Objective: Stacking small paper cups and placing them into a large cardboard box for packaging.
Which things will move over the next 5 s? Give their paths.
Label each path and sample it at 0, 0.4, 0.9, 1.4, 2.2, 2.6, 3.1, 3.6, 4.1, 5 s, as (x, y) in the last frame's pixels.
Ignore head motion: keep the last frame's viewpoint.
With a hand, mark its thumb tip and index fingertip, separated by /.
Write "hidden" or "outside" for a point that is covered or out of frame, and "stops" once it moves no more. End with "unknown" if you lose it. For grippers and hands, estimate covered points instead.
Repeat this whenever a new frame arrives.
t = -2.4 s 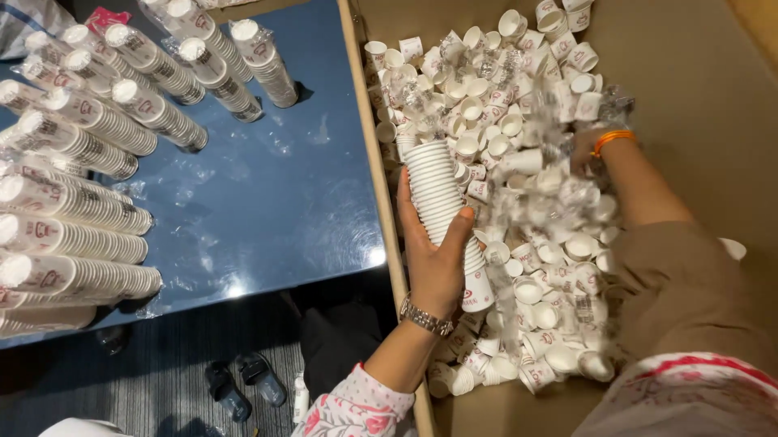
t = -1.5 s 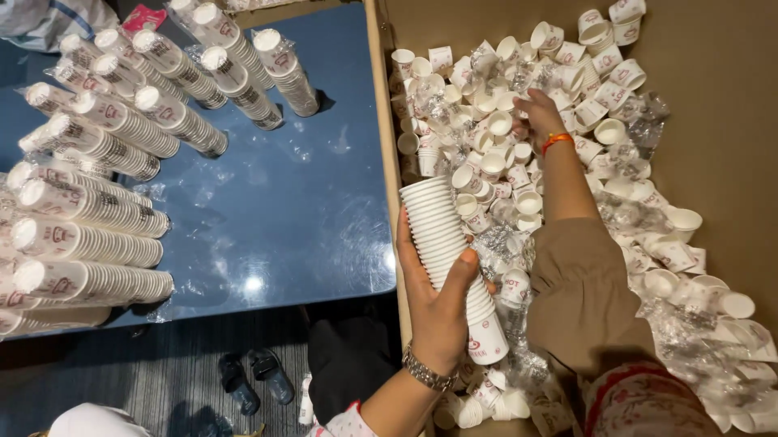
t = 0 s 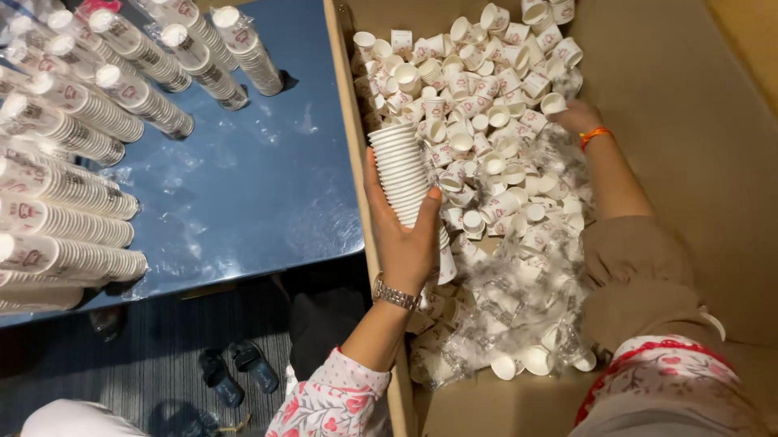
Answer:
tall stack of white paper cups: (408, 194) (394, 168) (390, 182) (397, 174) (394, 178) (422, 202) (512, 253) (436, 284) (294, 250) (234, 284)
bunch of crumpled plastic sleeves: (529, 261) (482, 283) (503, 264) (488, 299) (510, 258) (558, 252) (555, 329) (546, 349) stops
left hand: (435, 189)/(368, 151) (427, 178)/(357, 140) (429, 180)/(358, 140) (433, 176)/(363, 139) (437, 181)/(365, 139) (457, 190)/(394, 144) (511, 232)/(489, 172) (470, 239)/(409, 184) (310, 224)/(254, 173) (332, 215)/(330, 203)
right hand: (545, 110)/(557, 99) (413, 189)/(408, 172) (481, 190)/(471, 160) (423, 186)/(428, 177) (542, 168)/(549, 152) (567, 149)/(569, 132) (544, 282)/(526, 259) (533, 286)/(519, 268) (529, 250)/(507, 239) (535, 225)/(518, 212)

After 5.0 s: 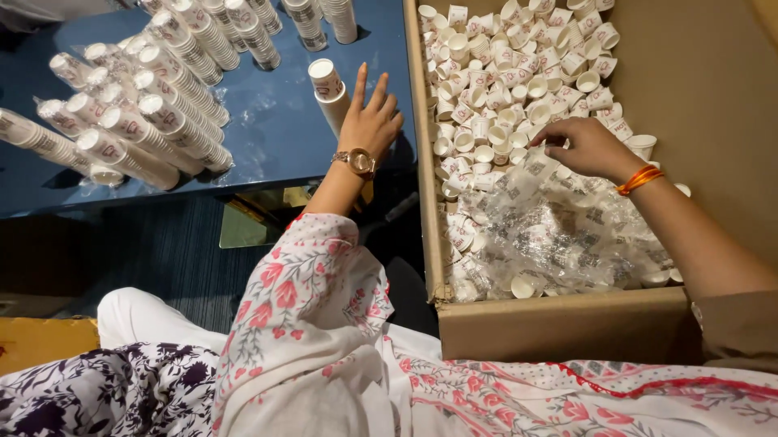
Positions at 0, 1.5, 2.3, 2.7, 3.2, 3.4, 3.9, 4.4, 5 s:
tall stack of white paper cups: (331, 97) (331, 97) (331, 97) (331, 97) (348, 84) (355, 71) (413, 61) (576, 60) (530, 112)
clear plastic sleeve: (541, 170) (374, 63) (371, 33) (330, 62) (365, 92) (365, 83) (430, 87) (603, 72) (561, 128)
left hand: (381, 126)/(381, 118) (358, 81)/(369, 75) (320, 62)/(328, 82) (330, 96)/(338, 103) (353, 120)/(347, 132) (355, 118)/(354, 129) (416, 113)/(418, 117) (522, 85)/(516, 108) (504, 86)/(504, 96)
right hand: (545, 154)/(532, 144) (390, 61)/(388, 58) (360, 62)/(354, 59) (360, 85)/(359, 86) (376, 128)/(378, 126) (382, 129)/(381, 125) (443, 118)/(440, 119) (537, 77)/(536, 82) (559, 64)/(564, 77)

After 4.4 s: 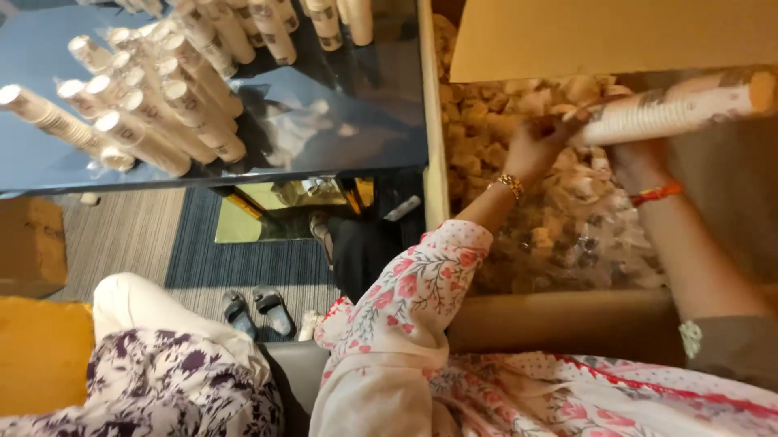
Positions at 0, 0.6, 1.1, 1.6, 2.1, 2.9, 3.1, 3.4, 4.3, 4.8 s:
tall stack of white paper cups: (675, 109) (624, 176) (604, 148) (589, 168) (637, 142) (599, 169) (587, 179) (581, 194) (588, 187) (531, 176)
clear plastic sleeve: (675, 109) (624, 174) (604, 146) (590, 166) (638, 141) (600, 167) (588, 178) (582, 193) (587, 188) (529, 179)
left hand: (577, 113)/(565, 136) (558, 113)/(556, 123) (551, 110)/(548, 128) (530, 104)/(540, 122) (579, 147)/(580, 136) (542, 115)/(544, 116) (547, 116)/(546, 118) (550, 122)/(552, 121) (531, 152)/(562, 117) (537, 197)/(535, 135)
right hand: (595, 106)/(593, 111) (642, 105)/(645, 121) (599, 123)/(593, 127) (597, 133)/(591, 126) (659, 121)/(650, 114) (588, 124)/(572, 123) (585, 131)/(573, 130) (573, 131)/(567, 133) (570, 144)/(563, 140) (570, 151)/(554, 151)

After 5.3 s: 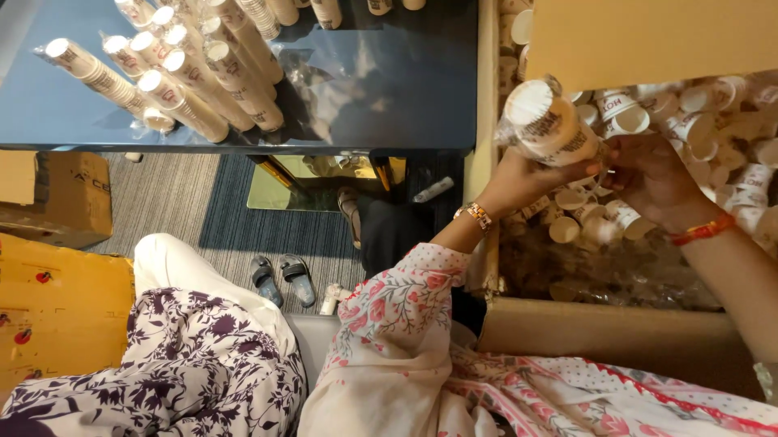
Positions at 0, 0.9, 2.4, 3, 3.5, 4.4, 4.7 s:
tall stack of white paper cups: (553, 125) (570, 101) (276, 92) stops
clear plastic sleeve: (553, 125) (570, 101) (276, 92) stops
short stack of white paper cups: hidden hidden hidden hidden hidden (604, 114) (607, 91)
left hand: (587, 171)/(581, 146) (583, 167)/(562, 138) (318, 107)/(278, 128) (659, 199)/(673, 169) (618, 166)/(639, 148) (585, 135)/(574, 106) (611, 120)/(581, 79)
right hand: (617, 150)/(612, 154) (591, 159)/(580, 141) (594, 200)/(590, 183) (692, 105)/(654, 96) (542, 182)/(540, 173) (603, 144)/(611, 111) (637, 115)/(638, 94)

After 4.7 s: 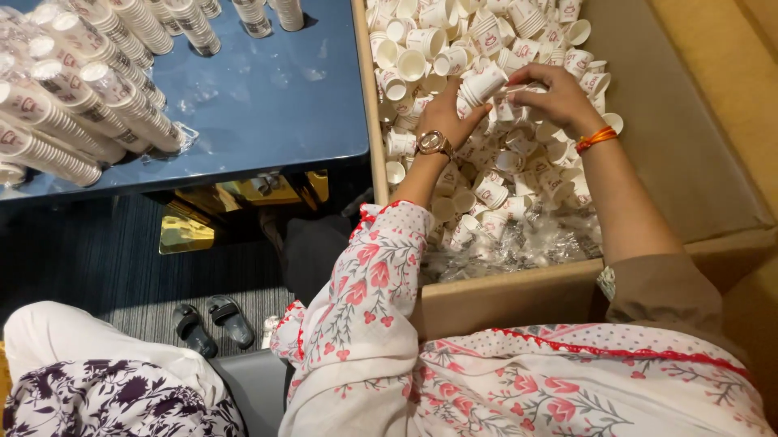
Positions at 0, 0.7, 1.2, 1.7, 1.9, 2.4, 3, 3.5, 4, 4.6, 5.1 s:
short stack of white paper cups: (483, 86) (502, 95) (493, 89) (470, 90) (477, 85) (482, 92) (501, 95) (494, 95) (485, 101) stops
white paper cup with red print: hidden (546, 67) (511, 74) hidden hidden hidden hidden hidden hidden hidden hidden
white paper cup with red print: hidden hidden hidden (509, 95) (525, 67) (514, 60) hidden hidden hidden hidden hidden
left hand: (491, 111)/(460, 78) (500, 126)/(484, 90) (504, 110)/(478, 80) (473, 73)/(457, 81) (480, 77)/(472, 80) (497, 89)/(476, 79) (509, 109)/(485, 84) (505, 119)/(480, 88) (493, 124)/(469, 94) (494, 118)/(479, 75) (494, 110)/(475, 72)
right hand: (510, 103)/(507, 87) (534, 59)/(531, 55) (496, 82)/(524, 62) (501, 114)/(502, 70) (503, 82)/(519, 49) (500, 69)/(525, 34) (519, 106)/(507, 54) (517, 102)/(515, 78) (521, 102)/(514, 71) (519, 92)/(503, 52) (508, 124)/(503, 90)

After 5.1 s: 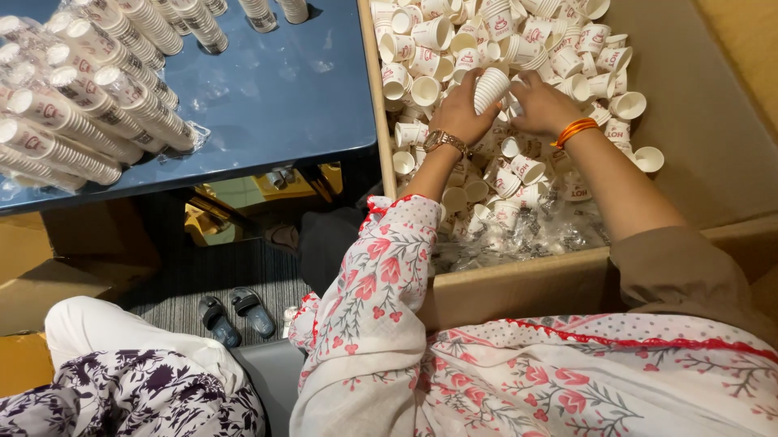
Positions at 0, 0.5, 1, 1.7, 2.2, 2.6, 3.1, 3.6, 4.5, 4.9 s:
short stack of white paper cups: (489, 91) (487, 92) (487, 93) (484, 103) (484, 99) (486, 98) (448, 89) (236, 113) (256, 107) (256, 107)
white paper cup with red print: hidden (524, 90) (528, 67) hidden hidden hidden hidden hidden hidden hidden
white paper cup with red print: hidden hidden hidden hidden (554, 103) (544, 71) hidden hidden hidden hidden
left hand: (499, 106)/(478, 67) (498, 108)/(478, 68) (498, 108)/(476, 71) (504, 117)/(488, 76) (502, 115)/(469, 87) (504, 115)/(472, 85) (475, 103)/(447, 37) (263, 122)/(270, 107) (505, 85)/(482, 45) (483, 73)/(464, 62)
right hand: (516, 119)/(509, 84) (528, 126)/(524, 97) (531, 80)/(541, 51) (500, 82)/(492, 94) (550, 126)/(555, 88) (545, 85)/(543, 64) (497, 75)/(473, 77) (488, 168)/(473, 138) (486, 108)/(479, 68) (479, 94)/(474, 74)

